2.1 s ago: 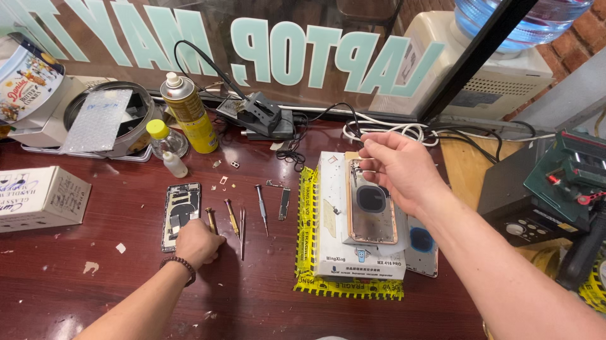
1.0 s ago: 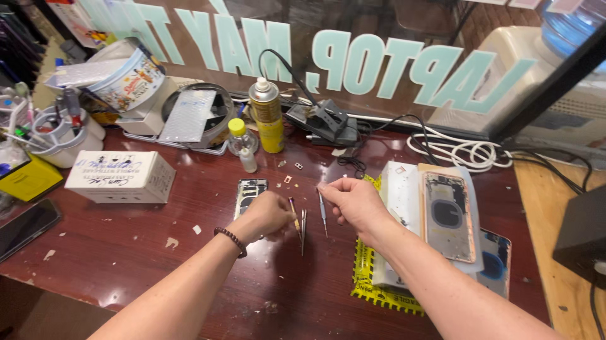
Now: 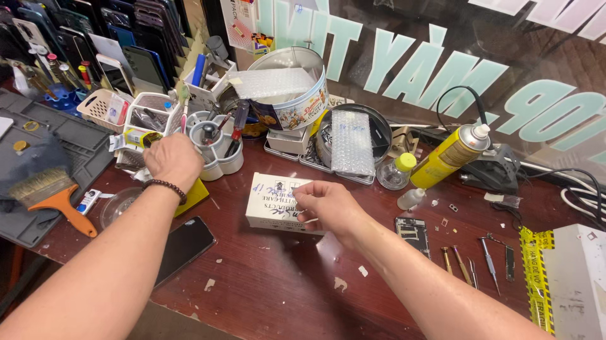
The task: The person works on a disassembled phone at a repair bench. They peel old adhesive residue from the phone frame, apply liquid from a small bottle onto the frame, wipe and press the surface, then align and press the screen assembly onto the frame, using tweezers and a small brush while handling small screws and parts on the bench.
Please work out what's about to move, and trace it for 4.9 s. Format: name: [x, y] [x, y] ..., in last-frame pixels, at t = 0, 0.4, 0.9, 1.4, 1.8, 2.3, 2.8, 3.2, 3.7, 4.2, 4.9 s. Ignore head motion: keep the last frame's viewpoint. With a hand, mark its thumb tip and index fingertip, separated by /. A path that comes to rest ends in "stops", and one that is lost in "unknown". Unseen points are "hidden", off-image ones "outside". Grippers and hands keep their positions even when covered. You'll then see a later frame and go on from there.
small translucent dropper bottle: [411, 199] [411, 199] [411, 199] [411, 199] [367, 187] outside outside outside outside outside outside
thin flat metal pry tool: hidden hidden [330, 161] [486, 207] [542, 245] outside hidden hidden hidden hidden hidden
left hand: [190, 153]/[185, 152] [187, 157]/[177, 151] [303, 167]/[300, 166] [412, 234]/[403, 224] [365, 193]/[350, 180] [592, 257]/[570, 252] [592, 270]/[555, 252] [536, 265]/[518, 245] [545, 277]/[527, 258] stops
right hand: [296, 197]/[295, 199] [310, 187]/[307, 189] [359, 157]/[348, 169] [487, 207]/[471, 192] [542, 253]/[527, 233] outside/[593, 263] outside outside outside outside outside/[604, 305]

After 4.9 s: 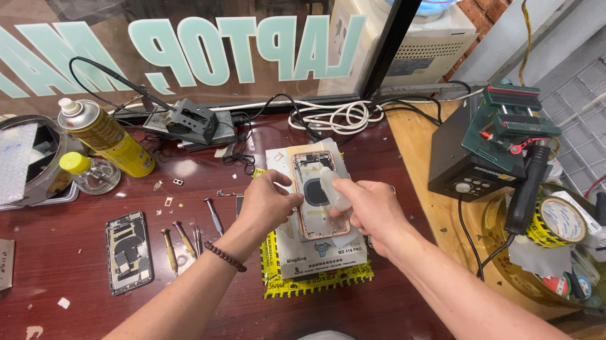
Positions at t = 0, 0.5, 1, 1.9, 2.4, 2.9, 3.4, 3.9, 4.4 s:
small translucent dropper bottle: [334, 189] [332, 185] [331, 185] [302, 154] [194, 156] [193, 168] [198, 165] stops
thin flat metal pry tool: hidden hidden hidden [330, 162] [352, 143] [383, 159] [343, 169] [336, 175] [337, 173]
left hand: [302, 198]/[288, 187] [301, 197]/[288, 187] [302, 198]/[288, 188] [311, 164]/[305, 160] [206, 160]/[189, 155] [199, 174]/[170, 162] [282, 162]/[278, 158] [303, 165]/[302, 151] [304, 167]/[304, 158]
right hand: [337, 183]/[336, 201] [335, 179]/[334, 198] [333, 178]/[333, 196] [308, 172]/[306, 163] [350, 141]/[341, 142] [381, 142]/[374, 145] [349, 179]/[349, 171] [336, 178]/[339, 172] [337, 176]/[342, 172]

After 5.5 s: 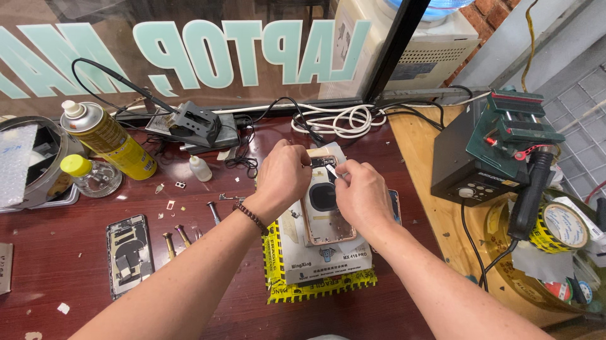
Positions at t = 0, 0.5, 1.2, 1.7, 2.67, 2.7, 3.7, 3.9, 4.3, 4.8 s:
thin flat metal pry tool: [333, 172] [338, 172] [354, 173] [362, 167] [356, 160] [356, 159] [337, 132] [347, 140] [347, 143] [348, 149]
small black flex cable: [322, 161] [322, 162] [320, 162] [315, 157] [235, 155] [236, 154] [306, 149] [309, 154] [312, 154] [319, 162]
left hand: [304, 168]/[305, 165] [306, 166]/[304, 165] [309, 163]/[304, 160] [298, 154]/[295, 158] [224, 151]/[224, 155] [224, 151]/[224, 155] [259, 109]/[298, 134] [241, 99]/[305, 141] [244, 107]/[304, 141] [267, 130]/[303, 135]
right hand: [339, 182]/[341, 173] [343, 178]/[343, 172] [356, 180]/[358, 174] [358, 174]/[360, 171] [344, 169]/[343, 174] [344, 168]/[343, 174] [328, 126]/[311, 141] [339, 115]/[318, 147] [350, 112]/[315, 146] [334, 146]/[324, 157]

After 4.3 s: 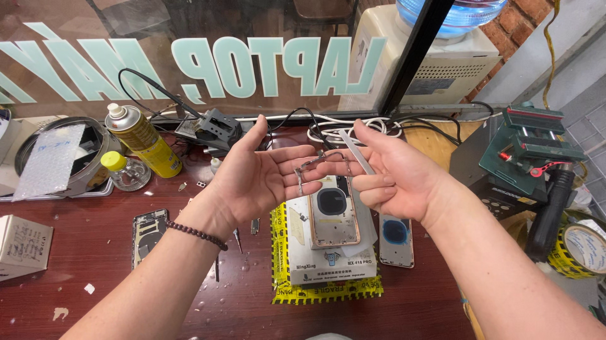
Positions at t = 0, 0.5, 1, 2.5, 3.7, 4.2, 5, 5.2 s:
thin flat metal pry tool: [357, 153] [359, 159] [360, 159] hidden [368, 184] [364, 178] [375, 183] [383, 184]
rose-gold phone housing with black coil: [331, 203] [331, 203] [331, 203] [331, 203] [331, 203] [332, 199] [316, 159] [318, 151]
small black flex cable: [317, 159] [325, 167] [321, 166] [178, 247] [170, 240] stops
left hand: [261, 115]/[316, 149] [281, 137]/[314, 144] [284, 138]/[307, 145] [169, 242]/[168, 234] [309, 198]/[308, 202] [315, 199]/[309, 201] [295, 166]/[294, 166] [298, 158]/[297, 159]
right hand: [361, 123]/[326, 154] [345, 156]/[335, 166] [358, 136]/[328, 162] [284, 187]/[280, 193] [354, 199]/[359, 200] [351, 193]/[353, 197] [359, 193]/[360, 195] [367, 189]/[370, 190]

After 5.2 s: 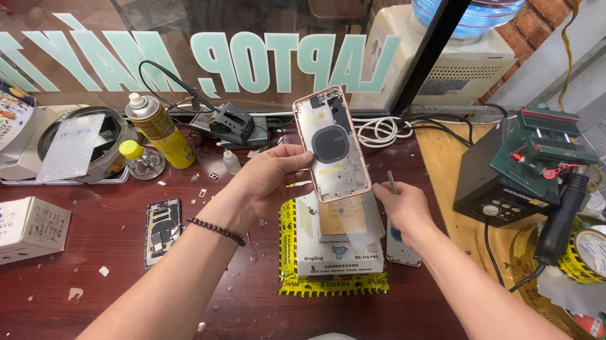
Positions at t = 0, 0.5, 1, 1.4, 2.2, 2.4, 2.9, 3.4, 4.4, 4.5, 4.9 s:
thin flat metal pry tool: [392, 183] [387, 187] [397, 151] [383, 155] [365, 174] [386, 167] [419, 202] [410, 169] [179, 193] [180, 191] [184, 193]
rose-gold phone housing with black coil: [330, 144] [335, 144] [341, 147] [346, 155] [335, 195] [340, 199] [340, 208] stops
left hand: [309, 153]/[307, 155] [315, 147]/[315, 150] [323, 151]/[323, 152] [335, 160]/[330, 160] [302, 161]/[316, 161] [303, 172]/[317, 172] [298, 185]/[304, 183] [274, 170]/[273, 167] [181, 193]/[181, 196] [181, 191]/[180, 192] [185, 189]/[181, 189]
right hand: [376, 188]/[378, 190] [369, 197]/[369, 199] [386, 153]/[372, 152] [370, 155]/[357, 151] [353, 185]/[347, 185] [389, 165]/[371, 172] [420, 196]/[418, 198] [409, 163]/[406, 164] [362, 144]/[363, 129] [361, 148]/[360, 134] [380, 151]/[378, 142]

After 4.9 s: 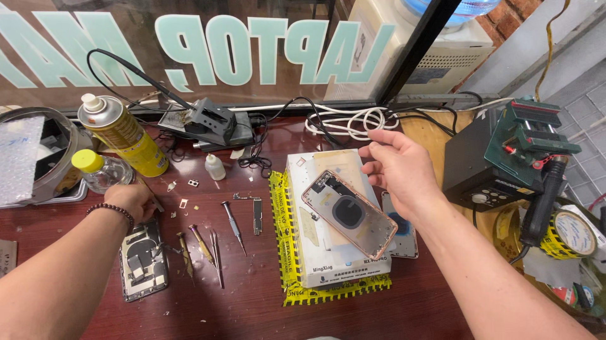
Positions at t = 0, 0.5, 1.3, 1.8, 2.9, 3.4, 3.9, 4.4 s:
rose-gold phone housing with black coil: [347, 212] [347, 212] [347, 212] [347, 212] [338, 201] [350, 158] [329, 160] [335, 161]
rose-gold phone housing with blue-ringed coil: [401, 226] [401, 226] [407, 193] [407, 177] [277, 191] [326, 209] [338, 217] [341, 217]
left hand: [154, 192]/[149, 193] [197, 151]/[189, 159] [367, 158]/[363, 162] [344, 97]/[376, 120] [226, 149]/[253, 150] [268, 189]/[291, 189] [289, 209]/[302, 206] [222, 221]/[211, 223]
right hand: [373, 145]/[368, 135] [406, 225]/[413, 221] [410, 206]/[409, 203] [401, 183]/[388, 178] [354, 193]/[355, 187] [365, 149]/[364, 146] [341, 146]/[339, 142] [355, 118]/[349, 115]

